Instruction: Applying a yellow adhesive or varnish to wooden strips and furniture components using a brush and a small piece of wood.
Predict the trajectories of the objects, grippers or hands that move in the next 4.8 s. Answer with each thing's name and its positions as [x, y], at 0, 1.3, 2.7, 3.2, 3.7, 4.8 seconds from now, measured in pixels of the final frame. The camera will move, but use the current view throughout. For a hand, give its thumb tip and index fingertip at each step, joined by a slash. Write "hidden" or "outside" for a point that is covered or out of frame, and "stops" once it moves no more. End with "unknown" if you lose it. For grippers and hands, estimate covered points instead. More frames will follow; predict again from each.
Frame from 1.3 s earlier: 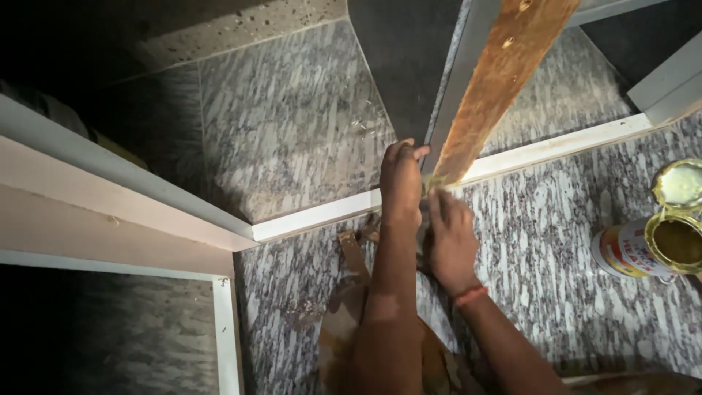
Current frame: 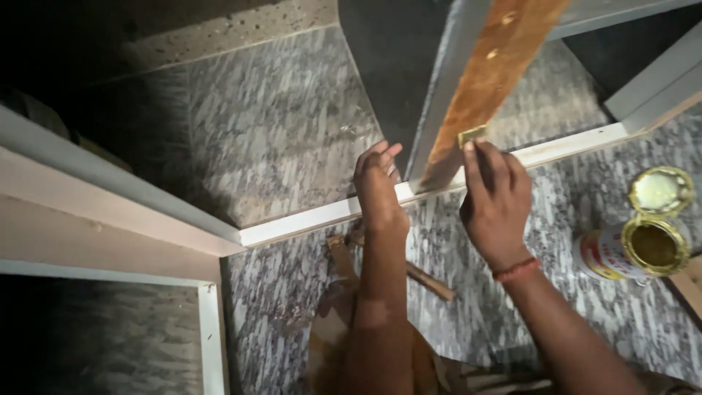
small wooden spreader with yellow tip: [472, 138] [447, 170] [438, 201] [422, 211] [437, 203] [439, 193]
right hand: [478, 187]/[471, 147] [449, 214]/[443, 174] [439, 224]/[440, 202] [420, 217]/[426, 201] [426, 217]/[432, 198] [429, 205]/[435, 191]

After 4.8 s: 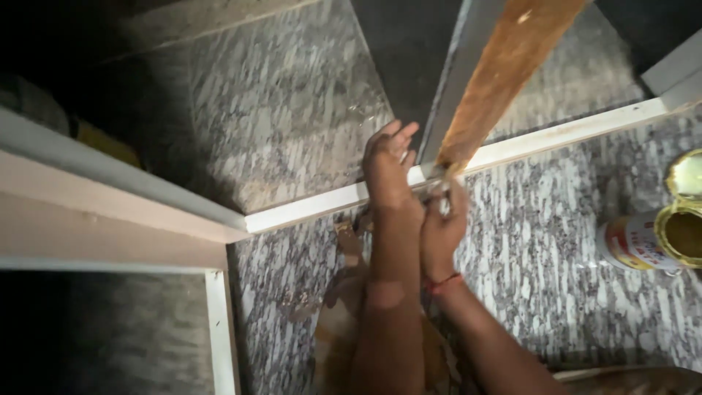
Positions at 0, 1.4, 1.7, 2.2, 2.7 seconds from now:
small wooden spreader with yellow tip: [450, 179] [489, 169] [487, 171] [468, 196] [440, 192]
right hand: [439, 192]/[445, 177] [496, 172]/[492, 163] [495, 169]/[490, 163] [467, 210]/[465, 191] [428, 199]/[437, 180]

